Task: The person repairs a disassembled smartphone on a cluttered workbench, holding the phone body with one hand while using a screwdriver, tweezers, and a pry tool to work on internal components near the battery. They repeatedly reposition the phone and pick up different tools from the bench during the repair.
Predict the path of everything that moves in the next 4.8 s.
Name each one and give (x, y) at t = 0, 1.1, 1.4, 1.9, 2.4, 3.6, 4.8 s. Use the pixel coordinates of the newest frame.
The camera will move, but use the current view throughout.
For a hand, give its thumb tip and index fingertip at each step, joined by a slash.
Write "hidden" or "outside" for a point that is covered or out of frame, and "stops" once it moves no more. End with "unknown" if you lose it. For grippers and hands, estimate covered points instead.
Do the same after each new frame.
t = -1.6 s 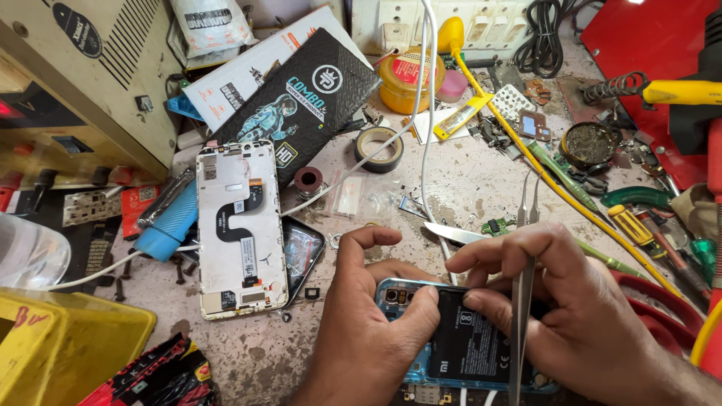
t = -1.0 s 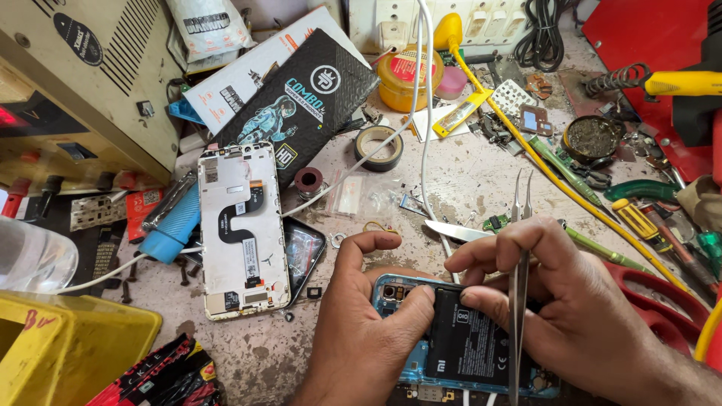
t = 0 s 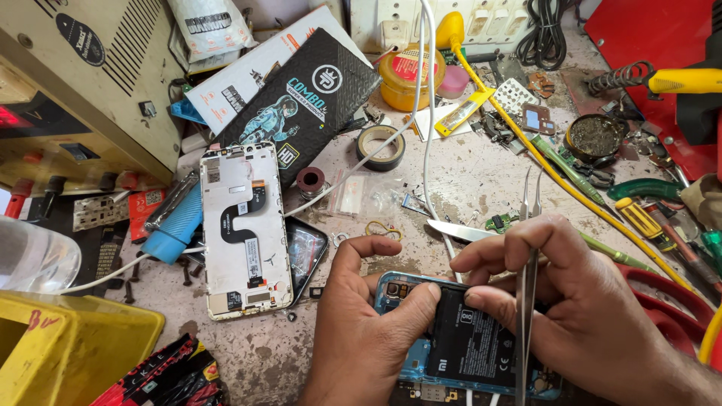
curved metal tweezers: (526, 284) (526, 285) (524, 286) (520, 287) (519, 285) (511, 288) (520, 288)
left hand: (430, 289)/(398, 242) (431, 290)/(407, 260) (433, 289)/(408, 272) (431, 290)/(405, 269) (432, 289)/(405, 265) (433, 289)/(406, 270) (438, 290)/(411, 274)
right hand: (482, 295)/(512, 267) (486, 297)/(519, 279) (479, 299)/(510, 281) (477, 302)/(510, 282) (479, 302)/(508, 280) (472, 297)/(498, 283) (480, 302)/(515, 284)

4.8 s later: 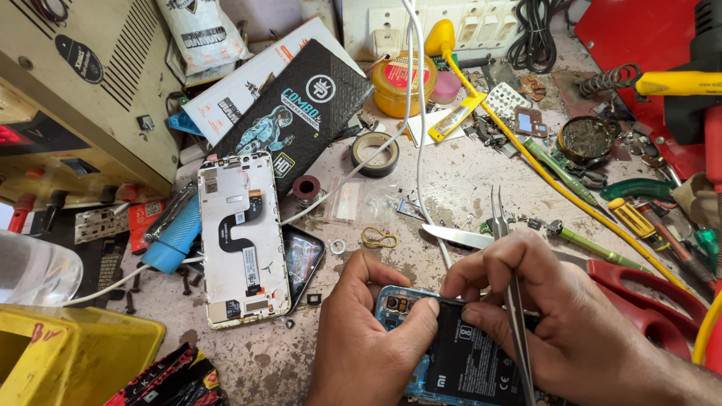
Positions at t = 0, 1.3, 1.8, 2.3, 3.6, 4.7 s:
curved metal tweezers: (512, 300) (526, 294) (524, 294) (523, 298) (520, 299) (539, 300)
left hand: (432, 303)/(405, 287) (431, 316)/(431, 322) (435, 313)/(428, 324) (436, 313)/(427, 323) (430, 308)/(432, 313) (442, 319)/(435, 320)
right hand: (473, 314)/(507, 296) (494, 305)/(512, 277) (494, 304)/(507, 279) (492, 305)/(510, 287) (488, 314)/(508, 291) (500, 318)/(524, 294)

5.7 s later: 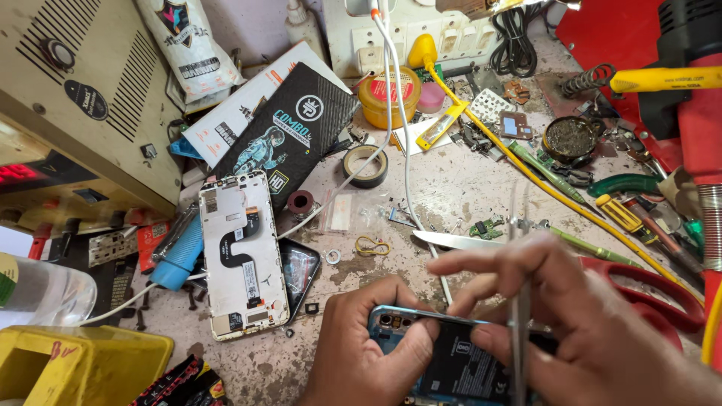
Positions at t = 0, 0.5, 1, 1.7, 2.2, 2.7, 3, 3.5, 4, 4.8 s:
opened blue smartphone with black battery: (457, 358) (477, 346) (478, 350) (461, 346) (467, 349) (471, 356) (470, 371) (477, 392) (464, 387) (462, 397)
curved metal tweezers: (519, 304) (580, 323) (575, 324) (531, 301) (625, 226) (561, 199) (553, 219) stops
lime green precision screwdriver: (587, 247) hidden hidden hidden hidden hidden hidden hidden (499, 292) (453, 340)
left hand: (425, 330)/(417, 329) (442, 330)/(432, 319) (445, 331)/(435, 322) (427, 307)/(424, 301) (425, 310)/(423, 293) (419, 324)/(427, 303) (423, 338)/(429, 312) (435, 366)/(440, 332) (432, 365)/(436, 330) (435, 370)/(423, 322)
right hand: (485, 331)/(511, 303) (504, 335)/(563, 311) (505, 331)/(559, 303) (495, 300)/(522, 277) (549, 204)/(524, 192) (547, 221)/(585, 214) (565, 249)/(567, 228) (575, 235)/(581, 219) (496, 309)/(537, 232) (454, 343)/(458, 306)

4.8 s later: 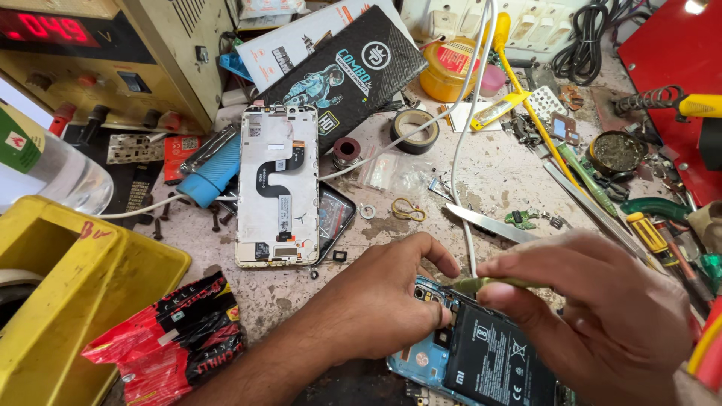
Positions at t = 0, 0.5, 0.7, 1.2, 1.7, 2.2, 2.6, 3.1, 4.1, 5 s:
opened blue smartphone with black battery: (474, 347) (480, 355) (480, 354) (482, 361) (482, 365) stops
lime green precision screwdriver: (496, 284) (489, 258) (488, 262) (483, 272) (505, 278) (533, 247) (527, 238) (513, 257) (456, 297) (540, 251)
left hand: (454, 318)/(445, 277) (448, 323)/(443, 272) (459, 320)/(447, 262) (449, 328)/(442, 284) (423, 303)/(439, 286) (429, 308)/(440, 284) (446, 277)/(438, 287) (445, 264)/(441, 248) (419, 306)/(435, 255) (423, 307)/(438, 256)
right hand: (489, 292)/(506, 256) (511, 273)/(491, 220) (503, 296)/(472, 263) (540, 292)/(516, 262) (520, 321)/(522, 258) (546, 252)/(566, 194) (540, 243)/(568, 183) (493, 274)/(490, 213) (471, 313)/(444, 285) (500, 260)/(478, 220)

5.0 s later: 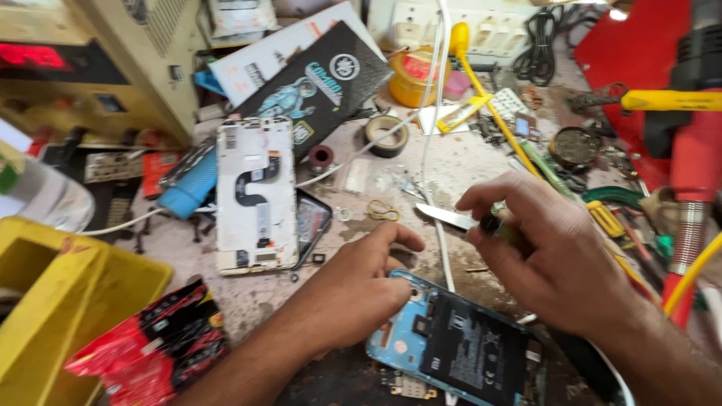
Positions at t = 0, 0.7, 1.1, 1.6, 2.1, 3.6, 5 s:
opened blue smartphone with black battery: (456, 341) (459, 342) (457, 339) (440, 311) (440, 322) (444, 327) (439, 330)
curved metal tweezers: (558, 197) (558, 197) (581, 193) (527, 273) (504, 310) (547, 241) (520, 262)
lime green precision screwdriver: (504, 231) (452, 251) stops
left hand: (401, 290)/(415, 244) (402, 289)/(430, 255) (402, 290)/(433, 264) (407, 268)/(439, 244) (393, 282)/(427, 270) (415, 273)/(427, 273) (412, 274)/(424, 276)
right hand: (469, 242)/(447, 207) (534, 206)/(538, 189) (564, 196)/(553, 181) (487, 289)/(520, 281) (468, 318)/(469, 300) (517, 253)/(532, 239) (480, 298)/(502, 270)

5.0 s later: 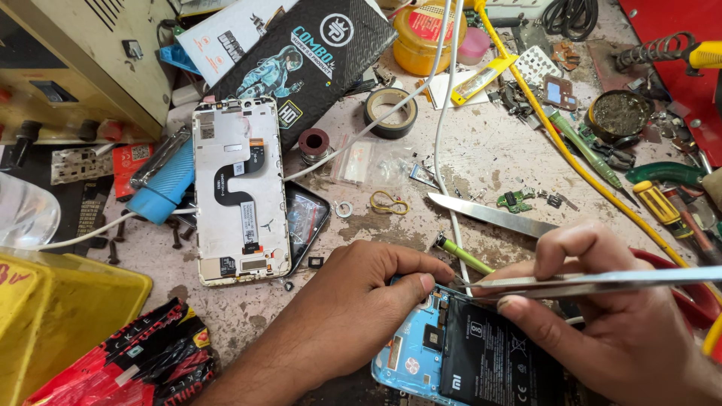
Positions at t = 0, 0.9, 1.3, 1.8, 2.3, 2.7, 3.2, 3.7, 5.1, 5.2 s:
curved metal tweezers: (587, 283) (583, 288) (583, 284) (587, 289) (586, 287) (591, 288) (610, 275) (608, 278) (605, 269) (606, 269)
left hand: (434, 284)/(448, 281) (434, 283)/(448, 280) (419, 300)/(442, 289) (425, 301)/(436, 275) (432, 300)/(437, 290) (438, 299)/(431, 293) (445, 297)/(444, 274) (444, 298)/(443, 273) (444, 300)/(445, 280) (439, 302)/(444, 284)
right hand: (517, 307)/(546, 275) (513, 313)/(542, 281) (514, 310)/(546, 277) (514, 314)/(546, 278) (516, 309)/(543, 278) (516, 311)/(545, 278) (538, 299)/(552, 274) stops

